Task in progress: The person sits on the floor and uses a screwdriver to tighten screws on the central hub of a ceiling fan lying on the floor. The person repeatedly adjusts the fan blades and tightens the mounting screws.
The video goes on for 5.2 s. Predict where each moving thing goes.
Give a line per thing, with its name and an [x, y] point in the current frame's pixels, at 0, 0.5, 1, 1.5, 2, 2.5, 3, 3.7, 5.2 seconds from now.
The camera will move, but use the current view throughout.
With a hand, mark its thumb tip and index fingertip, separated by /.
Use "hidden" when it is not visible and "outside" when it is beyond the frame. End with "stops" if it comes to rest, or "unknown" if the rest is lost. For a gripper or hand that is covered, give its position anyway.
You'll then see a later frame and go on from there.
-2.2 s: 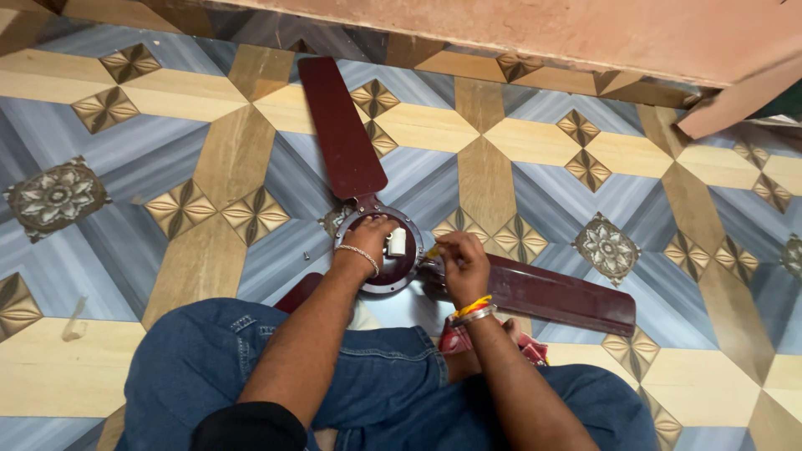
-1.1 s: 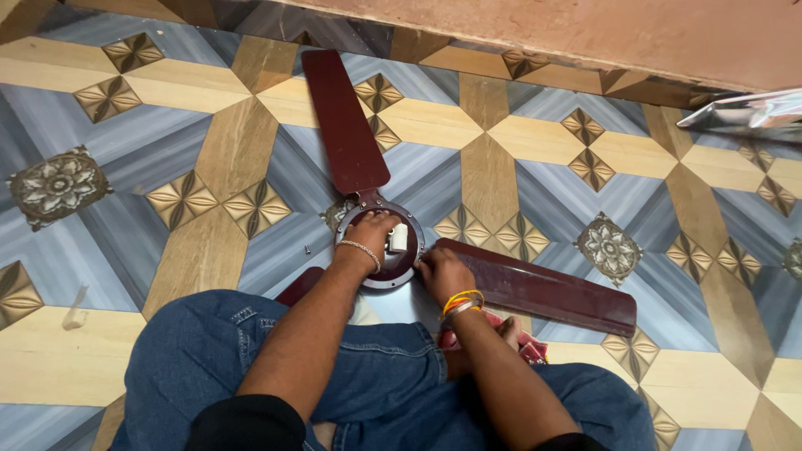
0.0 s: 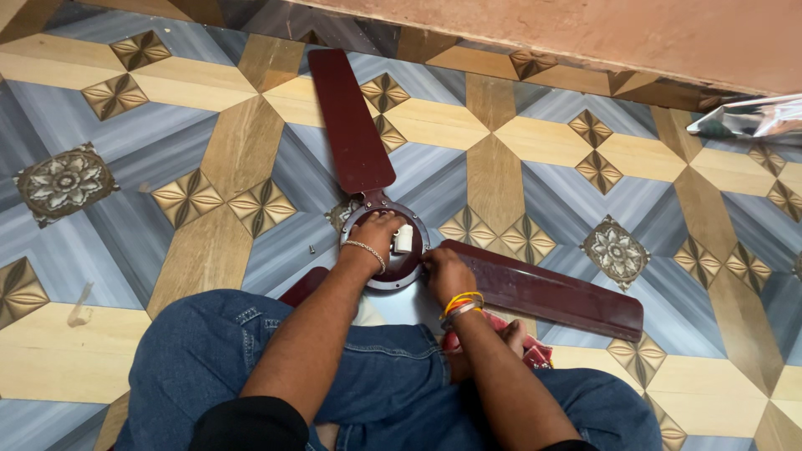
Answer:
yellow-handled screwdriver: hidden hidden hidden hidden hidden [441, 290] [435, 275] [449, 241] [441, 239]
small metal screw: hidden hidden hidden hidden [431, 256] [423, 242] hidden hidden [304, 254]
left hand: [385, 243]/[404, 221] [388, 242]/[404, 221] [386, 237]/[403, 220] [387, 239]/[404, 220] [386, 242]/[406, 213] [420, 240]/[422, 238] [290, 232]/[290, 229] [298, 249]/[300, 241] [400, 241]/[403, 225]
right hand: [426, 263]/[425, 256] [427, 264]/[424, 256] [428, 266]/[423, 259] [429, 263]/[425, 257] [434, 255]/[433, 249] [424, 240]/[426, 239] [437, 255]/[433, 233] [452, 232]/[466, 224] [452, 236]/[445, 221]

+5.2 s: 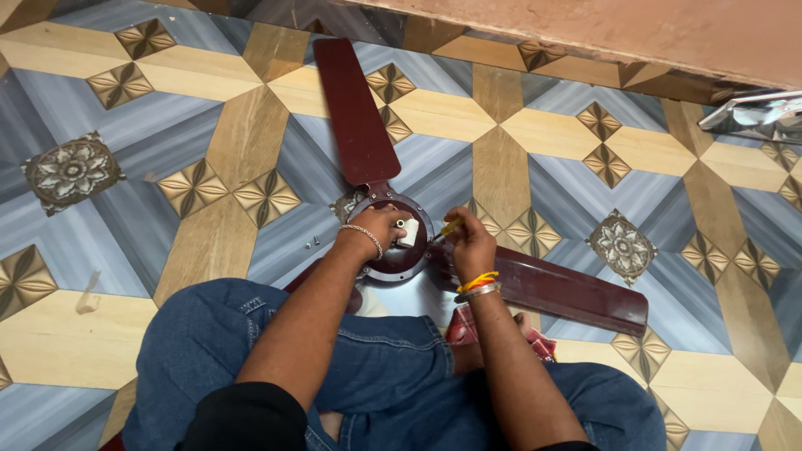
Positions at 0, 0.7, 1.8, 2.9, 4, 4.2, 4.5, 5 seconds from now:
right hand: [458, 228]/[450, 213] [454, 229]/[449, 209] [448, 225]/[449, 203] [449, 225]/[446, 212] [441, 226]/[453, 215] [454, 223]/[458, 212] stops

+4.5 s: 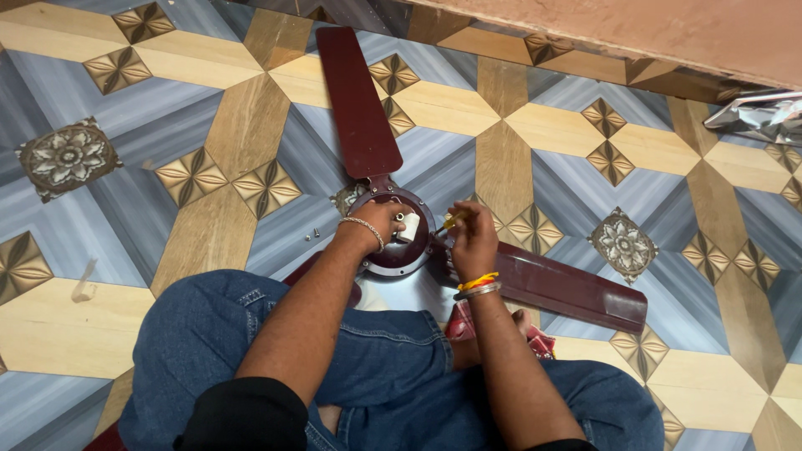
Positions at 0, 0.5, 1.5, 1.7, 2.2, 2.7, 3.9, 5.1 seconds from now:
right hand: [460, 221]/[460, 204] [455, 221]/[455, 207] [432, 237]/[441, 235] [435, 234]/[436, 232] [435, 236]/[435, 225] [435, 236]/[437, 219] [435, 237]/[437, 221] [446, 226]/[449, 221]

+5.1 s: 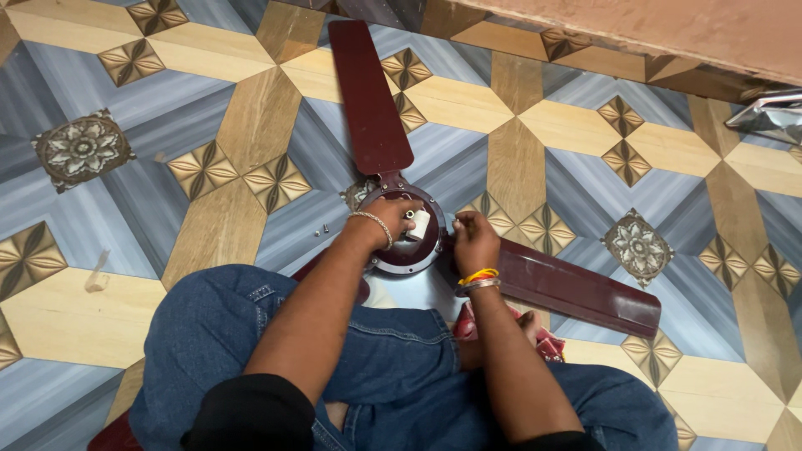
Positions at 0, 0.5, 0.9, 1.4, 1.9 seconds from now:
maroon fan blade: [561, 283] [561, 283] [561, 283] [569, 278] [569, 237]
small metal screw: [457, 224] [439, 212] hidden hidden hidden
left hand: [415, 225]/[421, 201] [440, 208]/[439, 205] [323, 188]/[326, 188] [330, 212]/[331, 207] [369, 201]/[358, 204]
right hand: [456, 222]/[459, 218] [435, 215]/[445, 208] [488, 274]/[498, 272] [506, 278]/[519, 264] [529, 232]/[519, 231]

